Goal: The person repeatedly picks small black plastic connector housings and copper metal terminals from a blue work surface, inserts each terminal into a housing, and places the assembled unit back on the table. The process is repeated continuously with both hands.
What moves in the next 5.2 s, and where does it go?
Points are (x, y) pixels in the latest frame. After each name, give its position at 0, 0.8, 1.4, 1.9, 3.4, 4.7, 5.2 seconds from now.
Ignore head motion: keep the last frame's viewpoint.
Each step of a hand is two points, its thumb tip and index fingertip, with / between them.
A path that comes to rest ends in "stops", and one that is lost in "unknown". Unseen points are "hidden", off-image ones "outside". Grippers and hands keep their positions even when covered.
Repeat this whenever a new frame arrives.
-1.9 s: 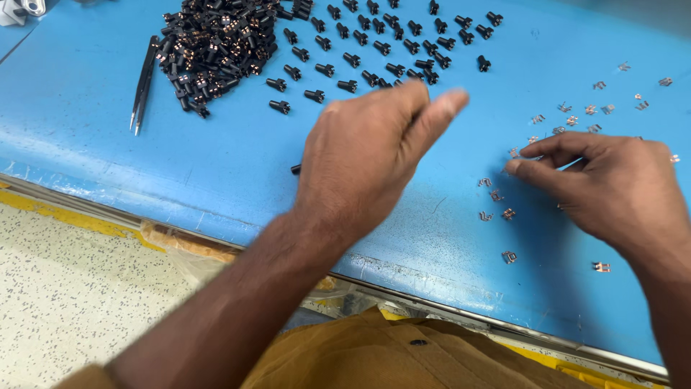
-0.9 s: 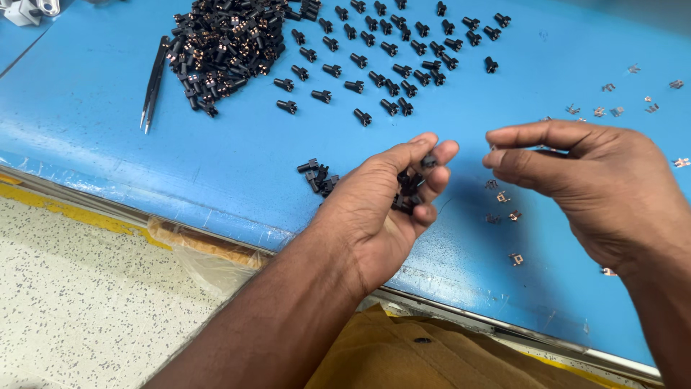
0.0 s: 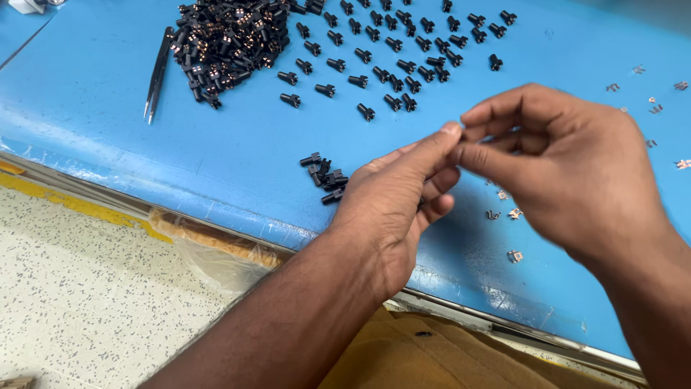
bunch of black plastic housings: (412, 195) (406, 206) (424, 207) (418, 187) (433, 198) (422, 203) (401, 188)
black plastic connector housing: (458, 113) (466, 69) stops
black plastic connector housing: hidden hidden (424, 175) (447, 137) (453, 92) stops
black plastic connector housing: hidden hidden hidden hidden hidden (456, 159) (435, 136)
small copper terminal: (577, 109) (577, 109) (518, 121) (457, 133) hidden hidden hidden
small copper terminal: (549, 119) (549, 119) (549, 119) hidden hidden (539, 117) (495, 125)
left hand: (448, 131)/(451, 146) (405, 174)/(423, 174) (410, 153)/(427, 159) (431, 118)/(434, 122) (433, 160)/(447, 167) (452, 144)/(455, 159) (423, 129)/(426, 131)
right hand: (472, 152)/(478, 131) (575, 88)/(592, 83) (563, 83)/(572, 71) (474, 140)/(471, 108) (485, 95)/(494, 82) (546, 124)/(544, 110) (502, 119)/(492, 113)

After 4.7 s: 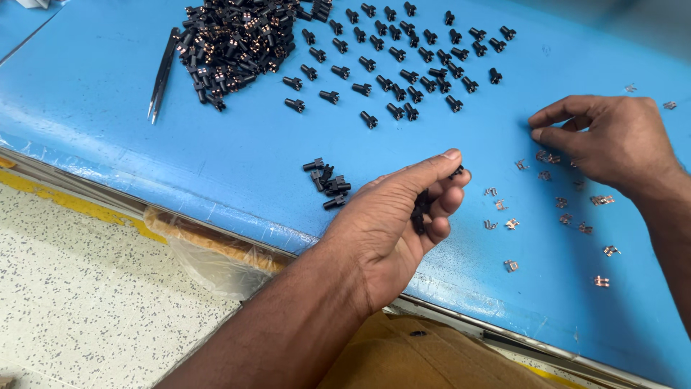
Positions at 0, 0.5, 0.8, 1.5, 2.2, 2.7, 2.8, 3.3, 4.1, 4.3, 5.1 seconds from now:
bunch of black plastic housings: (420, 212) (400, 196) (403, 197) (420, 215) hidden hidden hidden hidden (397, 210) (406, 201) (415, 220)
black plastic connector housing: (457, 171) (436, 148) (439, 148) (484, 119) (486, 91) stops
black plastic connector housing: hidden hidden hidden hidden hidden hidden (433, 158) (466, 147) (441, 104) (432, 110) (434, 110)
small copper terminal: (534, 131) (489, 139) (449, 146) hidden hidden hidden hidden hidden hidden hidden hidden
small copper terminal: (520, 165) (520, 165) (520, 165) (520, 165) (520, 165) (519, 165) (510, 155) (468, 142) hidden hidden hidden
left hand: (452, 155)/(453, 170) (424, 139)/(426, 141) (426, 140)/(426, 141) (432, 174)/(438, 183) (443, 168)/(442, 160) (439, 131)/(449, 155) (426, 134)/(443, 158) (449, 145)/(457, 150) (409, 173)/(416, 175) (409, 164)/(420, 170) (435, 159)/(437, 162)
right hand: (541, 137)/(539, 123) (500, 132)/(491, 126) (465, 159)/(465, 138) (494, 129)/(499, 121) (540, 143)/(541, 125) (521, 170)/(525, 160) (515, 165)/(515, 153) (488, 149)/(482, 133) (448, 110)/(455, 101) (441, 124)/(446, 110) (540, 161)/(543, 150)

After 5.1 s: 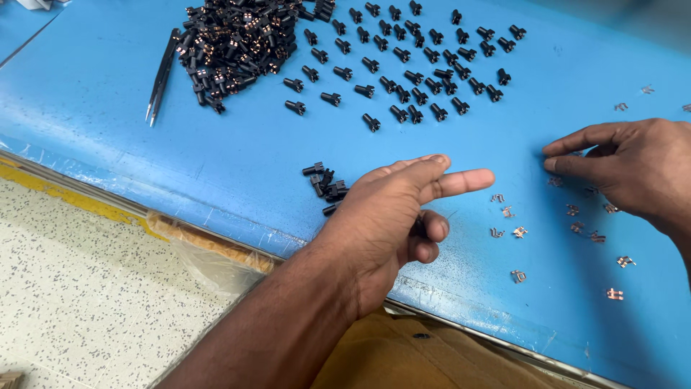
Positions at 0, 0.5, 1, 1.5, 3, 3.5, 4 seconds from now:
black plastic connector housing: hidden hidden (448, 150) (445, 149) (470, 107) stops
black plastic connector housing: hidden hidden hidden hidden (445, 188) (473, 166) (477, 179)
small copper terminal: (547, 158) (549, 159) (502, 140) (451, 146) hidden hidden hidden
small copper terminal: hidden hidden hidden hidden (588, 139) (508, 149) (484, 175)
left hand: (439, 164)/(442, 165) (455, 160)/(453, 159) (437, 140)/(441, 149) (432, 140)/(440, 152) (446, 165)/(453, 174) (460, 161)/(468, 170) (466, 175)/(469, 183)
right hand: (550, 164)/(553, 153) (561, 167)/(565, 153) (535, 135)/(519, 134) (466, 159)/(471, 117) (595, 146)/(598, 137) (536, 158)/(536, 135) (503, 184)/(493, 166)

